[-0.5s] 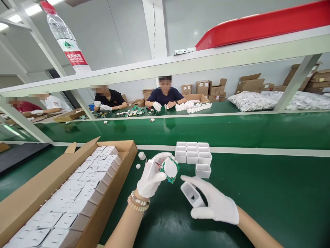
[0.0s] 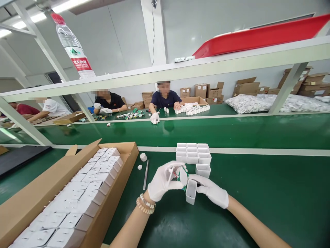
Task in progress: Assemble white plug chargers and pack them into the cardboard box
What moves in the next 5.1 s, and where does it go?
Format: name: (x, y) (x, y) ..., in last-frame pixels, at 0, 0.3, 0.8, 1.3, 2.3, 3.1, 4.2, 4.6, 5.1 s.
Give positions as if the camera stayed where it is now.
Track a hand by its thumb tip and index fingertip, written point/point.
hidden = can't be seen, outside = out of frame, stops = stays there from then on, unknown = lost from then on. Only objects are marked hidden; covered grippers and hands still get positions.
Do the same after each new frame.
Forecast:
green circuit board with white plug cap: (179, 177) (178, 179) (184, 194) (189, 198) (189, 197) (190, 197) (191, 199) (193, 206) (193, 204)
left hand: (185, 187)/(184, 165) (188, 190)/(185, 169) (191, 204)/(192, 177) (195, 204)/(198, 182) (198, 207)/(199, 181) (199, 205)/(200, 181) (201, 208)/(198, 184) (201, 212)/(201, 187) (199, 212)/(201, 178)
right hand: (197, 188)/(186, 177) (191, 208)/(188, 175) (184, 196)/(185, 176) (190, 185)/(186, 178) (189, 197)/(186, 179) (189, 192)/(187, 180) (195, 198)/(184, 171) (189, 198)/(182, 182) (189, 194)/(184, 181)

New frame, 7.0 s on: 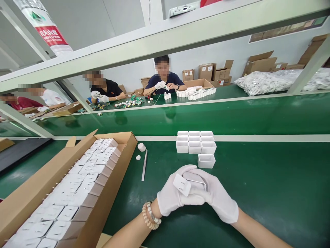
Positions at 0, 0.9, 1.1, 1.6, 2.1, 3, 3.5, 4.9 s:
white plastic charger shell: (196, 184) (197, 183) (197, 182) (196, 179) (197, 180) (192, 175) (194, 177) (191, 185)
green circuit board with white plug cap: (184, 185) (184, 183) (184, 181) (185, 175) (185, 176) (187, 182) (187, 184) (181, 181)
left hand: (203, 207)/(197, 167) (204, 203)/(198, 167) (204, 199)/(196, 167) (202, 187)/(193, 163) (202, 189)/(194, 163) (189, 179)/(189, 166) (192, 181)/(192, 169) (186, 176)/(185, 175)
right hand: (186, 190)/(183, 172) (187, 189)/(184, 174) (187, 185)/(183, 174) (188, 182)/(183, 171) (188, 183)/(185, 170) (201, 173)/(197, 163) (200, 173)/(195, 165) (190, 187)/(188, 181)

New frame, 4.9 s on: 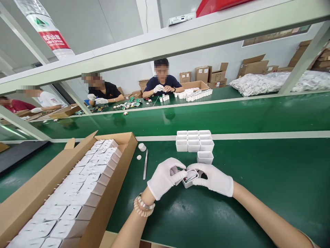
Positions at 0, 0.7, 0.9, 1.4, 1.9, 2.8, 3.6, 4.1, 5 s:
white plastic charger shell: (191, 180) (189, 182) (189, 183) (194, 183) (190, 184) (186, 188) (220, 200) (215, 212) (231, 205)
green circuit board with white plug cap: (181, 176) (182, 178) (185, 178) (190, 177) (189, 179) (187, 181) (224, 193) (223, 199) (216, 185)
left hand: (186, 171)/(185, 171) (178, 171)/(179, 177) (177, 180)/(182, 176) (193, 182)/(194, 183) (187, 181)/(190, 175) (181, 185)/(182, 164) (154, 184)/(155, 174) (156, 186)/(158, 177) (159, 186)/(160, 180)
right hand: (191, 182)/(188, 177) (188, 185)/(185, 179) (189, 186)/(185, 178) (189, 187)/(187, 175) (190, 185)/(182, 166) (189, 191)/(181, 183) (223, 213)/(210, 193) (218, 215)/(212, 194) (238, 187)/(219, 200)

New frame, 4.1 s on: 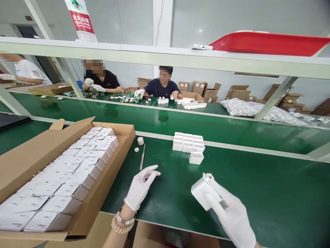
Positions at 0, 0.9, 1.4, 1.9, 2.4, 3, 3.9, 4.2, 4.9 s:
white plastic charger shell: (204, 194) (217, 186) (218, 194) (195, 187) (189, 169) (188, 172) stops
green circuit board with white plug cap: (211, 184) (208, 173) (212, 176) (196, 182) (190, 165) (186, 169) (189, 170) stops
left hand: (156, 173)/(157, 167) (158, 173)/(158, 170) (158, 173)/(158, 170) (158, 175)/(159, 172) (190, 171)/(194, 164) (184, 172)/(186, 172) (191, 171)/(194, 169) (191, 173)/(193, 174) (193, 171)/(195, 173)
right hand: (207, 195)/(203, 181) (223, 175)/(210, 183) (220, 180)/(209, 179) (197, 193)/(189, 179) (188, 175)/(191, 152) (186, 179)/(181, 165) (184, 180)/(184, 166) stops

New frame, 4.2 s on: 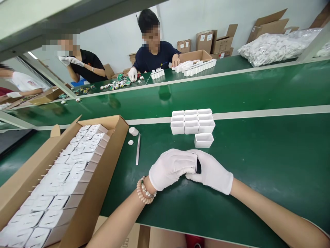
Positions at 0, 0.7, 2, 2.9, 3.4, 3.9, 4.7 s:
white plastic charger shell: (192, 166) (192, 165) hidden (191, 179) (190, 173) (192, 168) (187, 167)
green circuit board with white plug cap: (191, 163) (190, 162) hidden (194, 167) (190, 160) (180, 166) (189, 156)
left hand: (192, 169)/(196, 169) (195, 166)/(198, 168) (197, 172)/(196, 176) (200, 185)/(198, 166) (201, 190)/(192, 161) (196, 183)/(188, 148) (191, 184)/(188, 153)
right hand: (188, 174)/(184, 156) (187, 174)/(185, 159) (184, 174)/(184, 147) (187, 175)/(180, 154) (188, 180)/(189, 160) (194, 158)/(191, 160) (192, 171)/(189, 148)

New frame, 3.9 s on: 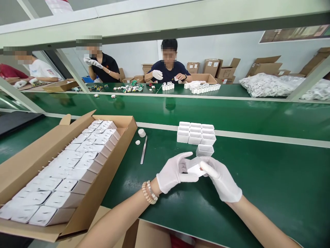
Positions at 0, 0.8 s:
green circuit board with white plug cap: (186, 167) (195, 159)
right hand: (199, 161)/(195, 164) (197, 170)/(195, 153)

